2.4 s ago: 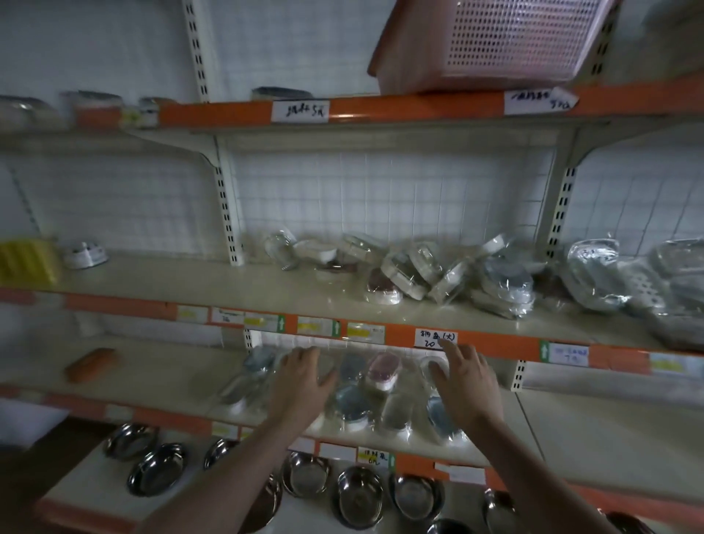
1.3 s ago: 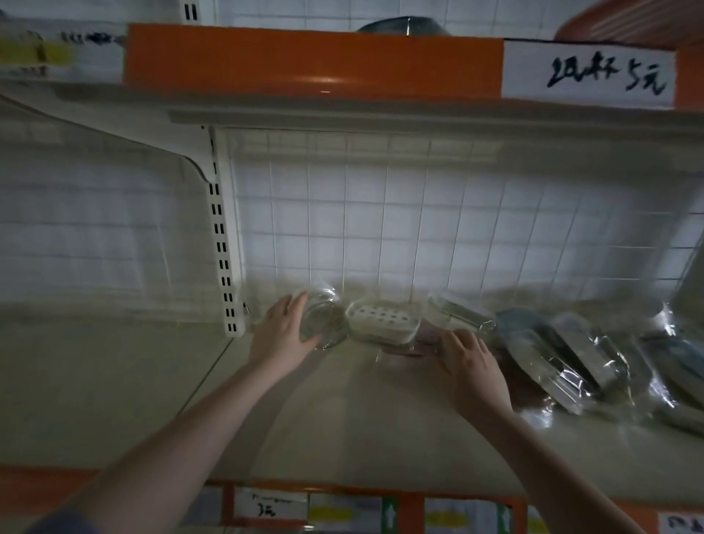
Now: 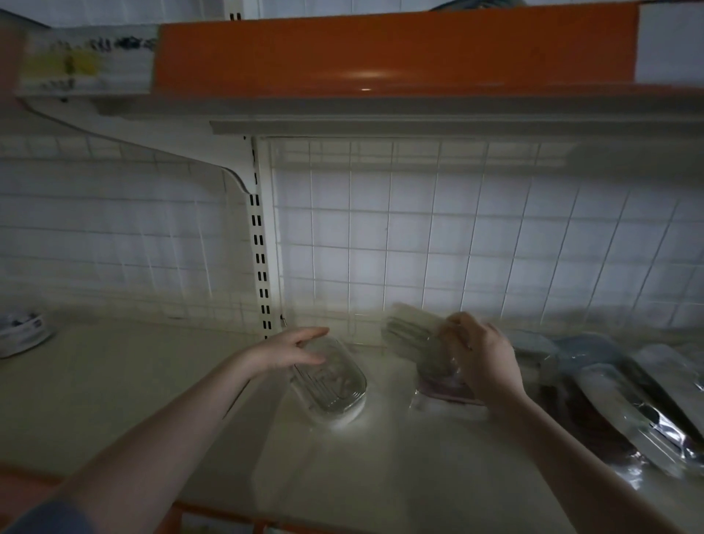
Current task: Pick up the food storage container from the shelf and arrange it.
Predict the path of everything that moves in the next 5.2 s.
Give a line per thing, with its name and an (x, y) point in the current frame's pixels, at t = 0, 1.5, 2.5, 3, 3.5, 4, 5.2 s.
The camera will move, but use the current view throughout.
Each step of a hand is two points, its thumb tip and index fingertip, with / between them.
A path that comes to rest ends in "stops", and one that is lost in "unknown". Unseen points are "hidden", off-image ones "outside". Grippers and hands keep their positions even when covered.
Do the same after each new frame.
wrapped white container with clear gray lid: (329, 380) (325, 407) (434, 526) outside outside outside outside
wrapped white container with clear lid: (418, 336) (436, 366) outside outside outside outside outside
left hand: (326, 359)/(329, 328) (333, 432)/(317, 366) outside/(401, 495) outside outside outside outside
right hand: (442, 325)/(444, 328) (420, 387)/(452, 342) outside outside outside outside outside

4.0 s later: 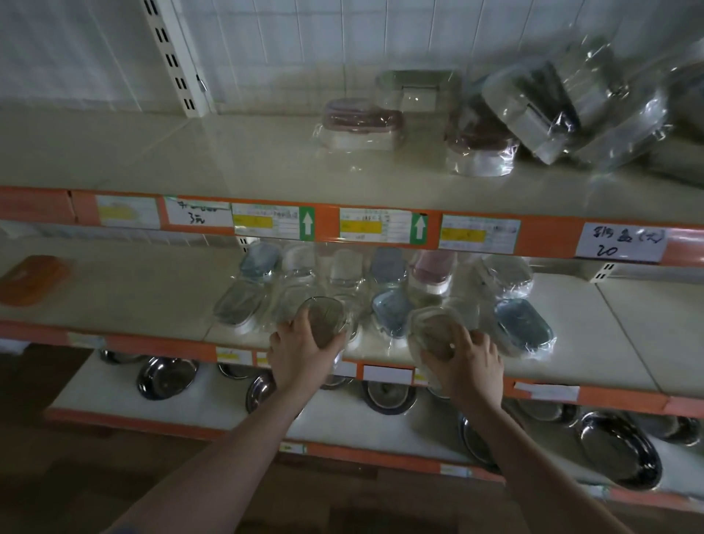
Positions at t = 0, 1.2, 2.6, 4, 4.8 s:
wrapped white container with clear gray lid: (324, 325) (338, 309) (327, 307) stops
wrapped white container with clear lid: (436, 336) (414, 302) (420, 307) stops
left hand: (344, 330)/(303, 304) (356, 324)/(319, 301) outside outside outside
right hand: (419, 349)/(448, 330) (423, 326)/(439, 300) outside outside outside

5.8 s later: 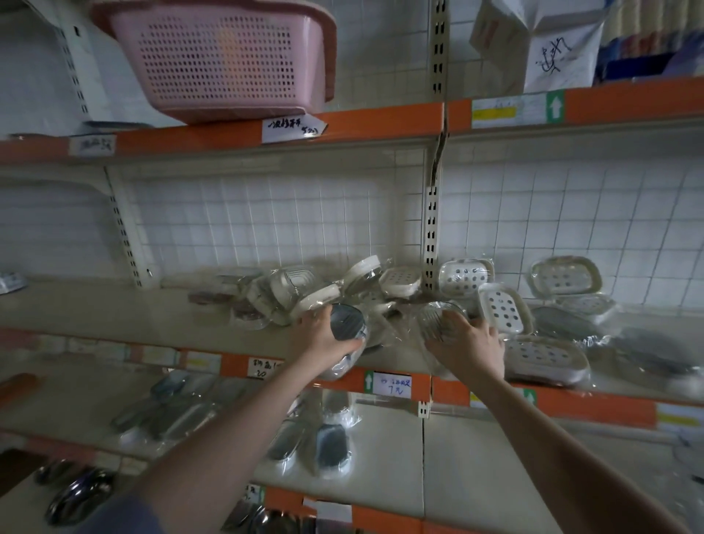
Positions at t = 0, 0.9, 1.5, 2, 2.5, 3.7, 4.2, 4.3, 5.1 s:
wrapped container with blue lid: (344, 333) (269, 478) (351, 467) (377, 467) (378, 452) (372, 459) stops
wrapped container with clear ribbed lid: (442, 329) (405, 497) (445, 486) (445, 477) (435, 461) (433, 468) (433, 468) (433, 468) hidden
left hand: (361, 338)/(330, 301) (290, 493)/(264, 434) (369, 473)/(336, 437) (392, 470)/(364, 443) (394, 460)/(367, 430) (294, 489)/(279, 463) (138, 450)/(122, 436) (125, 441)/(108, 422) (159, 301)/(148, 284)
right hand: (425, 336)/(446, 311) (387, 499)/(420, 472) (429, 485)/(452, 481) (433, 480)/(452, 472) (420, 470)/(441, 448) (369, 466)/(386, 444) (240, 423)/(262, 398) (226, 410)/(249, 384) (215, 297)/(226, 292)

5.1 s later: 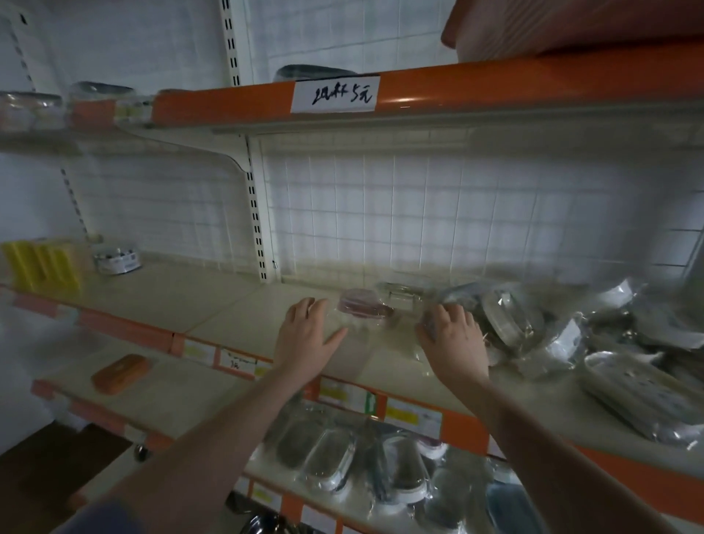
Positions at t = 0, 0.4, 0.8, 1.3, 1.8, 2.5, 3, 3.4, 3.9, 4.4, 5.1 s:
wrapped container with pink lid: (364, 307) (363, 305) (371, 311) (331, 312) (317, 307) (309, 305) (301, 302) (337, 348) (427, 505) (473, 522) (514, 514)
wrapped container with clear greenish lid: (403, 295) (403, 295) (403, 295) (391, 293) (388, 305) (366, 311) (373, 319) (452, 388) outside outside outside
left hand: (345, 322)/(324, 295) (353, 301)/(345, 281) (362, 308)/(363, 283) (320, 311)/(319, 298) (317, 310)/(308, 293) (308, 312)/(300, 290) (304, 306)/(293, 288) (346, 362)/(322, 331) outside/(404, 466) outside/(455, 491) outside/(498, 491)
right hand: (422, 325)/(429, 317) (418, 294)/(428, 284) (418, 296)/(434, 291) (401, 282)/(411, 269) (381, 310)/(393, 299) (354, 312)/(372, 292) (355, 317)/(384, 300) (437, 395)/(470, 367) outside outside outside

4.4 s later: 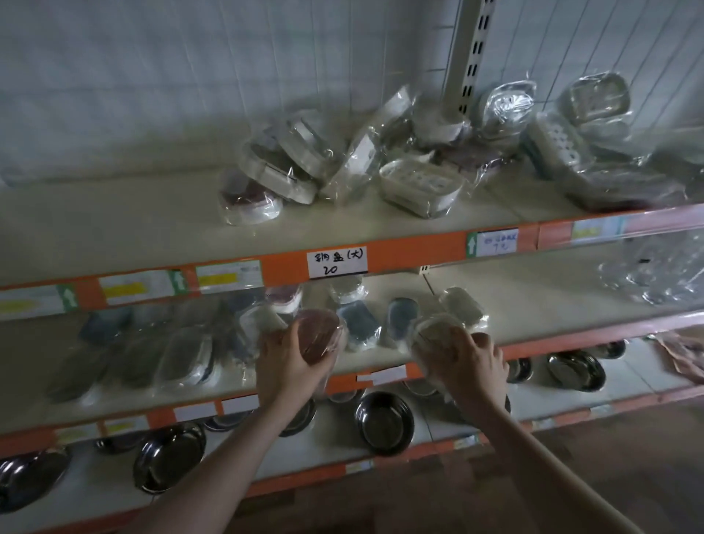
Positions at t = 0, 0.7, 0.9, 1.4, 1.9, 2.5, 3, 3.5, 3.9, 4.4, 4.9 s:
wrapped container with pink lid: (317, 338) (358, 320) (358, 312) (361, 307) (356, 320) stops
wrapped container with clear greenish lid: (439, 342) (436, 314) (431, 303) (423, 296) (426, 304) stops
wrapped container with mauve lid: (249, 199) (249, 199) (249, 199) (249, 199) (249, 199) (249, 199) (249, 199) (249, 199) (253, 189) (249, 191) (205, 205)
left hand: (343, 347)/(299, 323) (378, 322)/(344, 310) (373, 316)/(343, 300) (381, 307)/(346, 293) (372, 340)/(342, 324) (246, 425)/(215, 397) (69, 375)/(56, 342) (171, 211)/(157, 197) (275, 191)/(237, 163) (266, 193)/(228, 171) (214, 217)/(186, 185)
right hand: (422, 347)/(448, 330) (427, 319)/(446, 306) (419, 305)/(436, 297) (420, 294)/(427, 290) (431, 333)/(434, 318) (369, 394)/(378, 361) (287, 323)/(289, 308) (307, 216)/(306, 197) (337, 189)/(336, 171) (348, 197)/(350, 178) (307, 204)/(309, 185)

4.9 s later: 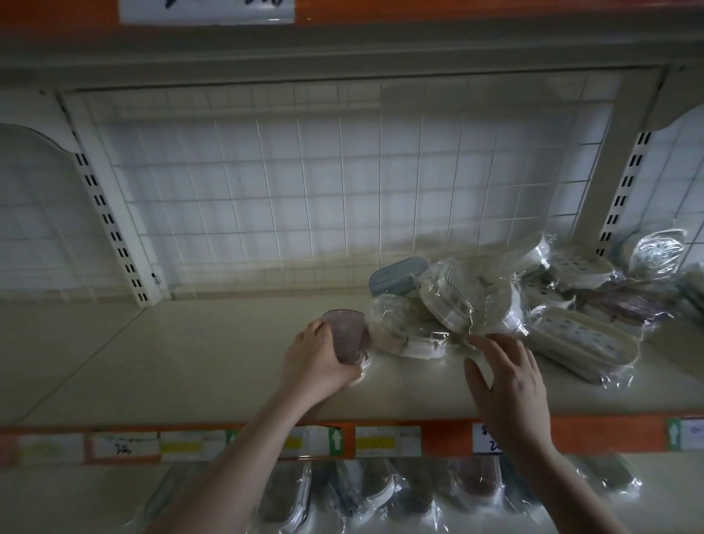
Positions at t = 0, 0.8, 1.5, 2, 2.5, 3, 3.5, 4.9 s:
wrapped container with mauve lid: (344, 339) (276, 355) (259, 354) (260, 354) (259, 353) (268, 378) outside (164, 488)
wrapped white container with transparent lid: (407, 328) (393, 338) (372, 357) (366, 354) (369, 355) (411, 400) outside (241, 479)
left hand: (362, 360)/(333, 322) (301, 354)/(265, 324) (276, 365)/(251, 326) (274, 365)/(244, 327) (274, 361)/(243, 331) (282, 389)/(245, 356) outside (167, 494)/(141, 469)
right hand: (470, 365)/(469, 343) (382, 352)/(396, 325) (376, 377)/(359, 360) (333, 369)/(358, 341) (337, 372)/(353, 338) (378, 422)/(398, 384) outside (214, 507)/(229, 479)

